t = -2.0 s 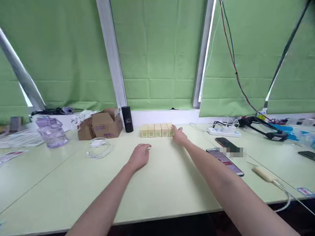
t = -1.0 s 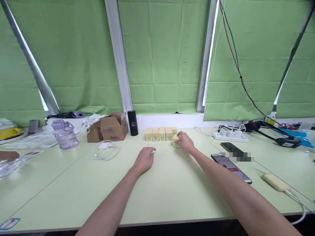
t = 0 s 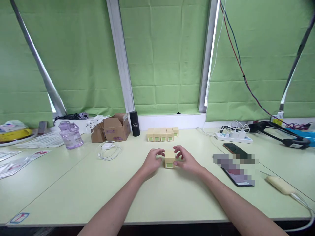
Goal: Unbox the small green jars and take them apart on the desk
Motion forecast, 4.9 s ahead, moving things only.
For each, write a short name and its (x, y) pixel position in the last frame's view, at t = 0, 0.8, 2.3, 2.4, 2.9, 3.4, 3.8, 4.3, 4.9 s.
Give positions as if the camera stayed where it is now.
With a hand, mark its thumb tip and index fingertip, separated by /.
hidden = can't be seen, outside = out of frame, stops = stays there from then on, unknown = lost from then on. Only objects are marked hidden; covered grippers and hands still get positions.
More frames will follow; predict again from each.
left hand: (159, 159)/(164, 152) (159, 162)/(163, 149) (168, 159)/(166, 153) (167, 160)/(166, 153) (165, 161)/(167, 157) (167, 160)/(167, 157) stops
right hand: (175, 163)/(173, 150) (180, 154)/(177, 149) (173, 157)/(173, 145) (173, 157)/(173, 146) (174, 159)/(172, 147) (173, 160)/(172, 148) (173, 159)/(173, 148) (174, 159)/(172, 149) (180, 147)/(180, 142)

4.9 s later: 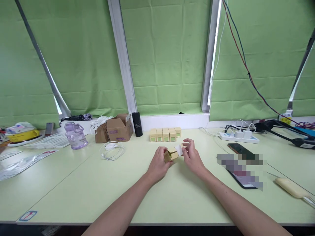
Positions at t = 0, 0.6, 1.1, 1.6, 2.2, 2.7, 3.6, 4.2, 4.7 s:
small yellow carton with green label: (172, 155) (173, 154) (171, 154) (171, 155) (172, 156) (169, 152) (169, 150) (162, 146) (161, 147)
green jar lid: hidden (173, 154) (173, 155) (173, 155) (176, 154) (176, 151) (179, 155) (180, 162) (179, 153)
clear plastic jar body: hidden hidden hidden hidden hidden (172, 152) (177, 159) (180, 165) (179, 159)
left hand: (172, 162)/(169, 153) (170, 161)/(173, 151) (170, 161)/(171, 147) (170, 162)/(171, 146) (169, 163)/(173, 148) (166, 159)/(168, 144) (163, 157)/(169, 143) (161, 154)/(158, 141) (163, 148)/(156, 143)
right hand: (183, 147)/(183, 142) (186, 152)/(177, 146) (182, 153)/(176, 148) (178, 155)/(175, 154) (177, 154)/(177, 157) (179, 147)/(180, 151) (177, 149)/(181, 152) (180, 155)/(182, 158) (180, 147)/(179, 150)

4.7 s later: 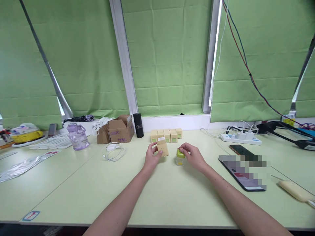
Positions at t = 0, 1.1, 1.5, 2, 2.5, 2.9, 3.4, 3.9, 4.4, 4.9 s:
small yellow carton with green label: (162, 148) (166, 142) (171, 140) (170, 142) (170, 143) (170, 143) (171, 142) stops
left hand: (164, 149)/(157, 144) (163, 144)/(164, 139) (167, 149)/(166, 139) (171, 151)/(166, 141) (170, 153)/(166, 142) (169, 154)/(167, 142) (171, 151)/(167, 141) (173, 156)/(169, 141) (171, 150)/(167, 143) (166, 148)/(167, 142)
right hand: (181, 149)/(180, 151) (169, 145)/(166, 143) (173, 141)/(172, 141) (172, 145)/(173, 142) (172, 147)/(172, 144) (172, 147)/(172, 145) (173, 146)/(172, 144) (175, 144)/(173, 145) stops

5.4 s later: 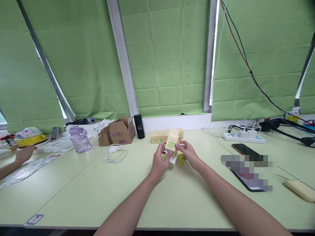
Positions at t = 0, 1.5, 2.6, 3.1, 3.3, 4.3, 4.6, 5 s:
small yellow carton with green label: (172, 142) (172, 144) (158, 139) (149, 151) stops
green jar lid: (181, 158) (181, 158) (181, 158) (181, 158) (181, 158) (182, 158) (180, 155) (175, 148)
clear plastic jar body: (181, 163) (181, 163) (181, 163) (181, 163) (181, 163) (182, 163) (180, 161) (175, 153)
left hand: (173, 152)/(168, 143) (168, 148)/(167, 146) (154, 142)/(153, 144) (146, 148)/(144, 152) (145, 148)/(142, 152) (183, 166)/(184, 152) (179, 160)/(179, 152) (174, 149)/(173, 145)
right hand: (175, 144)/(177, 144) (174, 146)/(175, 145) (182, 147)/(182, 147) (184, 150)/(184, 150) (186, 149)/(184, 149) (185, 150)/(183, 150) (184, 149)/(183, 149) (178, 151)/(176, 151)

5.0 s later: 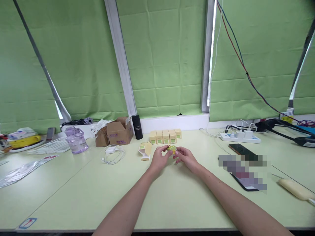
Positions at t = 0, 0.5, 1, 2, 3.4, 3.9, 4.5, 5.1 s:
green jar lid: (172, 149) (175, 147) (173, 148) (171, 151) (164, 151) (164, 151) (167, 153) (170, 151)
clear plastic jar body: (172, 153) (177, 151) (175, 152) (174, 152) (193, 146) stops
white inner jar pod: hidden hidden hidden hidden (167, 150) (167, 150) (171, 152) (174, 152)
left hand: (172, 150)/(170, 146) (170, 149)/(173, 144) (169, 148)/(170, 144) (167, 149)/(168, 149) (163, 148)/(161, 151) (164, 151)/(163, 151) (167, 155)/(168, 155) (170, 152)/(171, 147)
right hand: (175, 151)/(173, 151) (181, 146)/(175, 151) (178, 149)/(175, 148) (173, 156)/(175, 148) (195, 148)/(193, 141) (196, 147)/(194, 137) (176, 156)/(167, 149) (172, 155)/(173, 151)

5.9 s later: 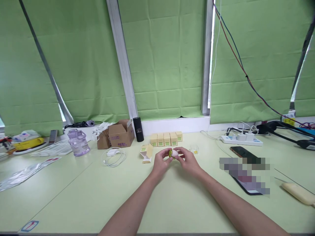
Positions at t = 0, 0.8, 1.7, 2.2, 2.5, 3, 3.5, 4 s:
white inner jar pod: (175, 153) (175, 155) (174, 153) (176, 154) (176, 153) (188, 145) (186, 146) (187, 143)
left hand: (174, 157)/(172, 149) (173, 155)/(174, 151) (172, 155)/(174, 152) (175, 157)/(173, 151) (174, 155)/(173, 150) (169, 151)/(166, 146) stops
right hand: (175, 155)/(173, 151) (176, 158)/(171, 152) (177, 157)/(172, 154) (175, 155)/(175, 153) (175, 153)/(175, 152) (191, 143)/(185, 145) (187, 144)/(186, 144) (184, 146)/(184, 139)

